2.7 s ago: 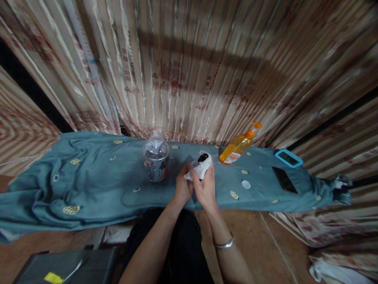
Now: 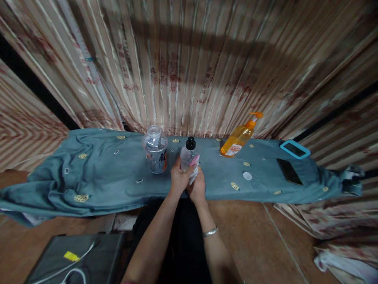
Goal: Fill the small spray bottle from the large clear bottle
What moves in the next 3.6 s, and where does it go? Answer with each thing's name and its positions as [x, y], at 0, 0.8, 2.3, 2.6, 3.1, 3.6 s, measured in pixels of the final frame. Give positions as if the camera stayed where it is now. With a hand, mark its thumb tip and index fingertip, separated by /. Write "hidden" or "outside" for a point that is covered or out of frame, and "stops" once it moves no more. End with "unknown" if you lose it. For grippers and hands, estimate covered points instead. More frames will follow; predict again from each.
small clear spray bottle with black top: [188, 155] [204, 163] [241, 155] stops
large clear plastic bottle: [156, 151] [156, 151] [156, 151] [156, 145] [176, 154] [175, 158]
white tissue: [194, 170] hidden [194, 178] stops
white bottle cap: [247, 176] [247, 176] [243, 177] [225, 183] [193, 148] [189, 146]
left hand: [195, 165]/[187, 157] [208, 175]/[201, 162] [171, 157]/[134, 143] [169, 151]/[141, 138] [183, 163]/[168, 144] [186, 164]/[175, 145]

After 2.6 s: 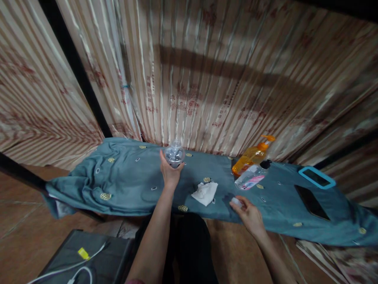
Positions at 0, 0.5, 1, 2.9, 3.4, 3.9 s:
large clear plastic bottle: [174, 156] [191, 166] [189, 170] [192, 165] [192, 167] [198, 167]
white tissue: [205, 193] [205, 193] [205, 193] [211, 168] [203, 156] [214, 162]
white bottle cap: [237, 203] [208, 162] [204, 159] [198, 153] [194, 153] [205, 153]
left hand: [184, 163]/[161, 149] [195, 176]/[184, 157] [198, 177]/[190, 158] [200, 176]/[186, 158] [199, 178]/[189, 161] [199, 179]/[189, 159]
right hand: [231, 199]/[234, 196] [203, 167]/[204, 158] [203, 167]/[203, 158] [201, 174]/[206, 163] [189, 157]/[191, 154] [196, 163]/[202, 155]

